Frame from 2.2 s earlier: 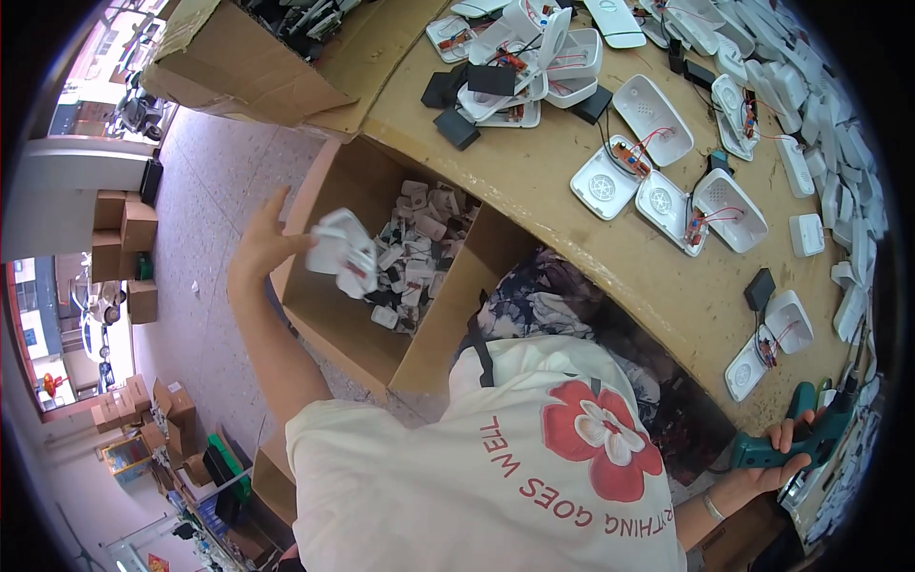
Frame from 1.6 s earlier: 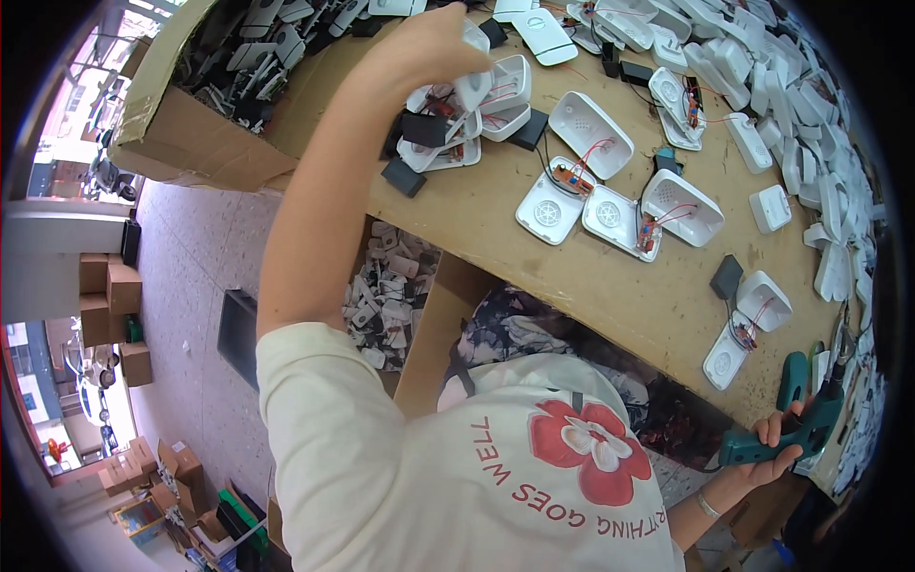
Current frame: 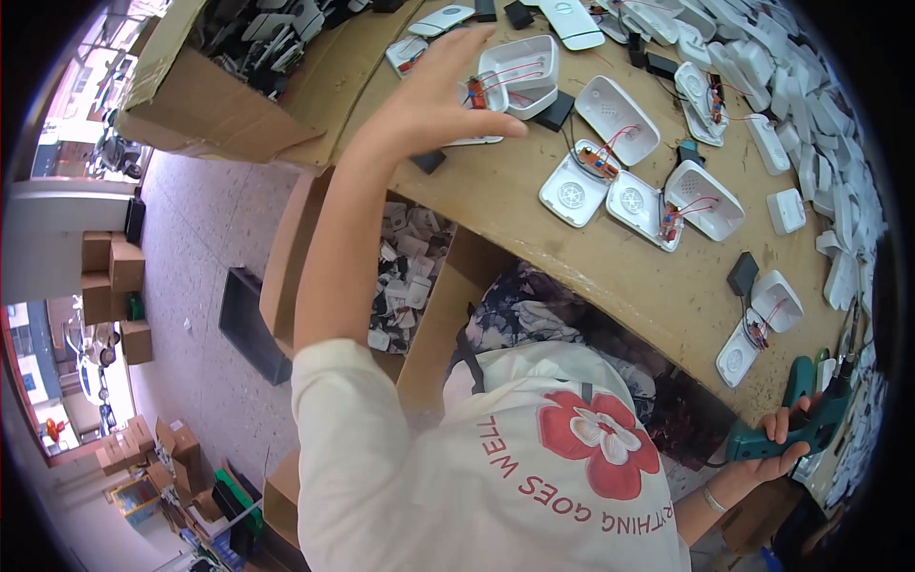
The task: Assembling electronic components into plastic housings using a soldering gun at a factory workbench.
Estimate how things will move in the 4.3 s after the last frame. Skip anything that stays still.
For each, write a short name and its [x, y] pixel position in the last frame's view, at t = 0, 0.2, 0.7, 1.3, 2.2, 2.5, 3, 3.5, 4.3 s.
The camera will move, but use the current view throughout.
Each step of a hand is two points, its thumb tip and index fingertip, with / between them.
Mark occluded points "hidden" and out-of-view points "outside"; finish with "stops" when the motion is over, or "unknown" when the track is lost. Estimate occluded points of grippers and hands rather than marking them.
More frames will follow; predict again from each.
green soldering gun: [815, 422] [818, 423] [830, 399] [833, 396] [807, 441] [805, 443] [795, 449] [796, 453] [821, 428]
bunch of wired white housings: [503, 86] [512, 92] [325, 198] [360, 283] hidden hidden hidden hidden hidden
wired white housing with cover: [599, 152] [599, 152] [599, 152] [599, 152] [604, 163] [584, 161] [658, 252] [563, 167] hidden
wired white housing with cover: [675, 209] [675, 209] [675, 209] [675, 209] [675, 209] [675, 209] [675, 209] [620, 117] hidden
left hand: [488, 113]/[468, 38] [523, 110]/[532, 17] [279, 158]/[257, 98] [343, 282]/[314, 245] [583, 155]/[618, 103] [583, 126]/[581, 103] [683, 191]/[692, 185] [552, 128]/[556, 105] [317, 293]/[311, 292]
right hand: [797, 456]/[815, 394] [799, 459]/[816, 396] [819, 434]/[831, 373] [820, 431]/[833, 369] [790, 466]/[806, 410] [786, 468]/[802, 410] [779, 475]/[795, 417] [779, 478]/[798, 421] [806, 460]/[823, 398]

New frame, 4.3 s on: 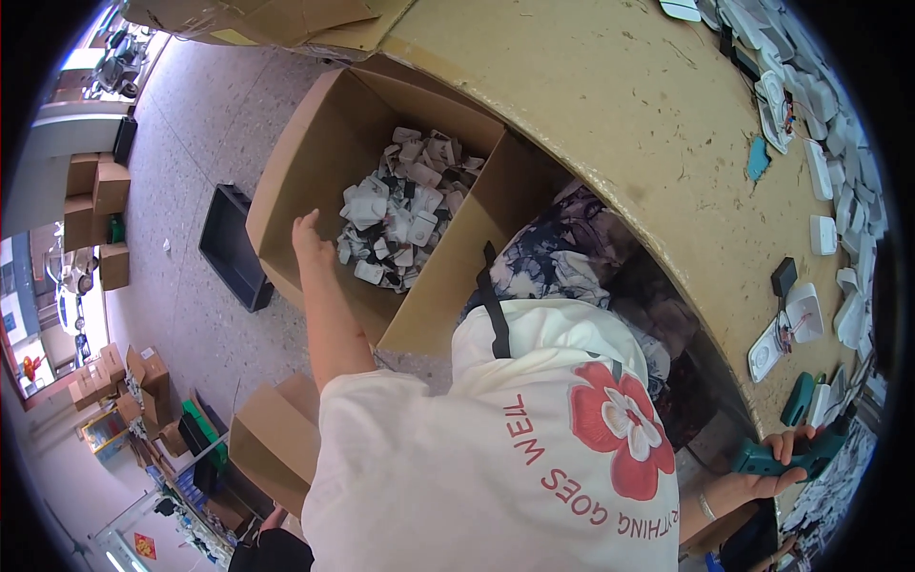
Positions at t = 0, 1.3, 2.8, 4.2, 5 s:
green soldering gun: [812, 455] [770, 482] [783, 425] [776, 426] [773, 432]
wired white housing with cover: [785, 329] [771, 331] [593, 94] stops
white cover with circuit board and black box: outside outside outside [749, 190] [749, 190]
white cover with green stripe: hidden hidden outside hidden [721, 54]
left hand: [317, 212]/[309, 211] [764, 331]/[796, 306] outside [710, 20]/[705, 3] [702, 45]/[694, 12]
right hand: [795, 481]/[818, 427] [751, 502]/[779, 458] [767, 447]/[782, 403] [758, 448]/[774, 402] [758, 454]/[771, 412]

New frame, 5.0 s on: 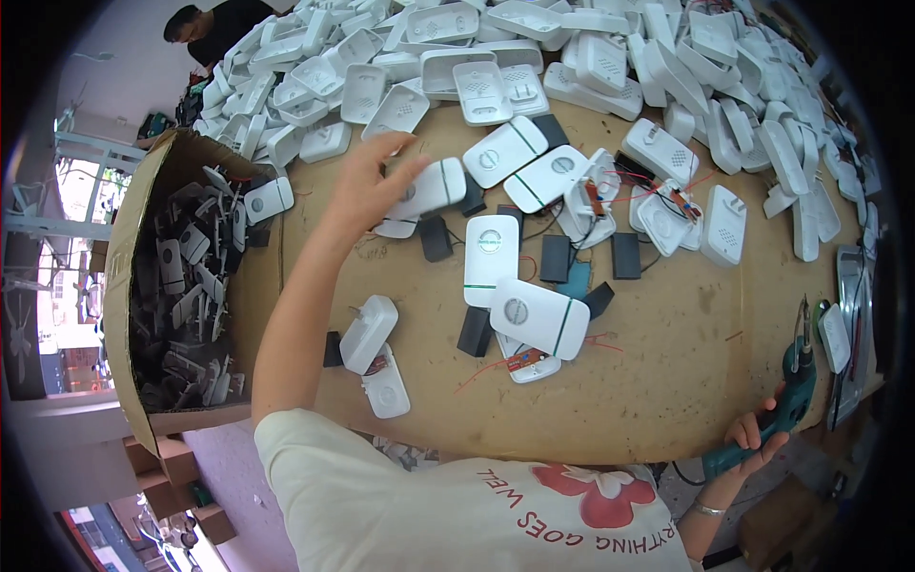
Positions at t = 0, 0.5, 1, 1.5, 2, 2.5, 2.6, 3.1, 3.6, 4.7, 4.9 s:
green soldering gun: [789, 400] [786, 405] [792, 429] [788, 419] [776, 409] [780, 405] [780, 407] [775, 428] [771, 423] [759, 421] [759, 414]
white plastic housing shell: [723, 225] [723, 225] [719, 237] [708, 376] [711, 384] [718, 374] [719, 375] [725, 381] [718, 378] [703, 382] [704, 382]
white cover with circuit board and black box: [539, 317] [539, 317] [539, 317] [539, 317] [567, 303] [406, 232] [428, 247] [604, 389] [605, 394] hidden hidden
white cover with green stripe: [426, 189] [434, 228] stops
left hand: [427, 171]/[403, 129] [469, 160]/[446, 128] [718, 263]/[718, 194] [702, 378]/[711, 314] [618, 362]/[634, 312] [370, 210]/[407, 177] [400, 215]/[451, 194] [611, 358]/[622, 337] [636, 383]/[636, 353] [686, 422]/[701, 417] [692, 422]/[707, 419]
right hand: [780, 440]/[780, 379] [774, 451]/[773, 383] [782, 464]/[788, 399] [782, 452]/[780, 377] [766, 437]/[760, 371] [772, 435]/[768, 374] [773, 437]/[769, 376] [769, 452]/[769, 391] [767, 450]/[766, 388] [761, 445]/[755, 376] [759, 439]/[752, 372]

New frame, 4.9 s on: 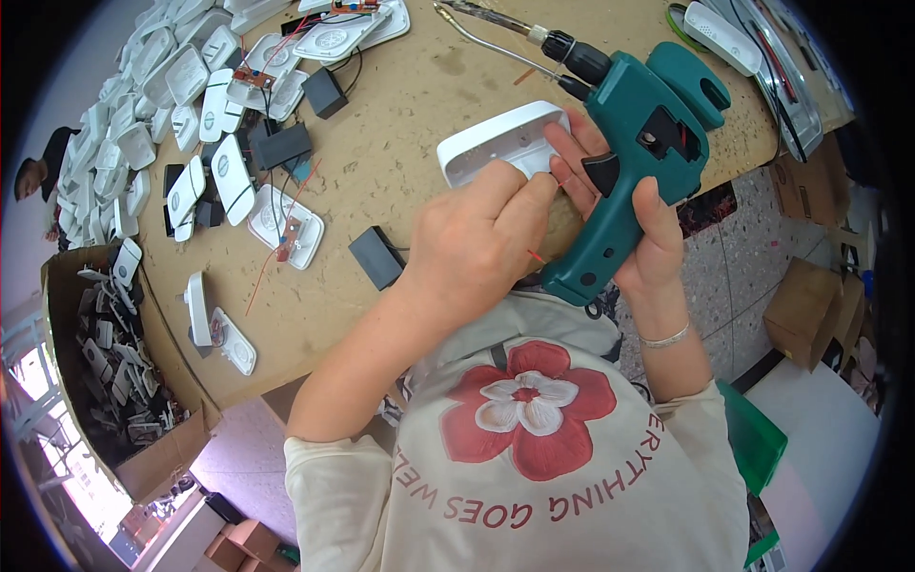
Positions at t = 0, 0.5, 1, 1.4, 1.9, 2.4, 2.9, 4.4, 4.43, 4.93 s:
green soldering gun: [639, 150] [736, 260] [690, 271] [687, 263] [687, 265] [683, 266] [678, 271] [676, 269] [676, 270] [685, 274]
white plastic housing shell: [502, 144] [518, 145] stops
left hand: [533, 205]/[544, 189] [502, 168]/[505, 163] [500, 161]/[496, 161] [503, 159]/[501, 153] [501, 166]/[497, 165] [502, 167]/[497, 164] [505, 168]/[500, 165] [501, 161]/[501, 156] stops
right hand: [654, 178]/[598, 107] [715, 328]/[699, 216] [653, 327]/[658, 301] [645, 319]/[655, 284] [642, 323]/[665, 250] [642, 325]/[665, 251] [637, 323]/[663, 247] [636, 320]/[660, 245] [635, 321]/[658, 245] [642, 327]/[668, 251]

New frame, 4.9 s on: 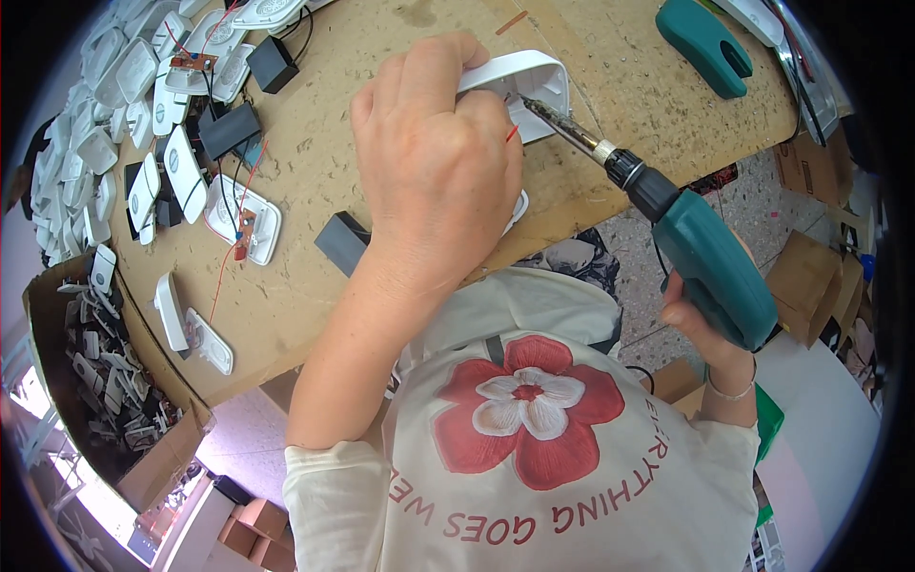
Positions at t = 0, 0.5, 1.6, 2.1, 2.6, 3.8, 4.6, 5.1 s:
green soldering gun: [708, 260] [707, 254] [704, 255] [748, 260] [723, 157] [662, 122] [719, 153] [721, 235]
white plastic housing shell: [512, 94] [511, 95] hidden [509, 93] [500, 95] [458, 103] [478, 97] [479, 95]
right hand: [656, 319]/[688, 231] [654, 317]/[678, 239] [651, 316]/[679, 231] [691, 331]/[705, 230] [765, 216]/[669, 111] [693, 147]/[595, 73] [738, 223]/[650, 114] [679, 313]/[677, 228]

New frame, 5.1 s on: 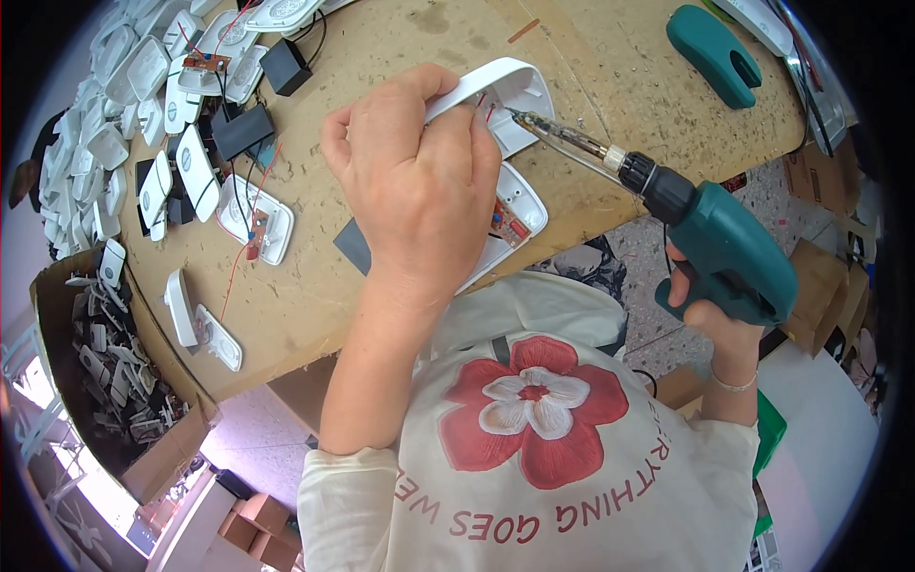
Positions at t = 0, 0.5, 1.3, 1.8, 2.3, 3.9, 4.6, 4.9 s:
green soldering gun: [726, 246] [722, 221] [715, 221] [721, 226] [727, 231] [724, 232] [746, 172] [675, 108]
left hand: [469, 130]/[463, 123] [471, 131]/[468, 120] [474, 132]/[470, 128] [475, 131]/[470, 134] [476, 130]/[471, 133] [477, 131]/[469, 137] [486, 137]/[472, 120] [492, 229]/[467, 97]
right hand: [684, 322]/[684, 238] [673, 293]/[684, 260] [673, 293]/[689, 210] [676, 295]/[694, 203] [682, 301]/[699, 212] [676, 303]/[695, 217] [773, 245]/[686, 130] [722, 141]/[604, 67]

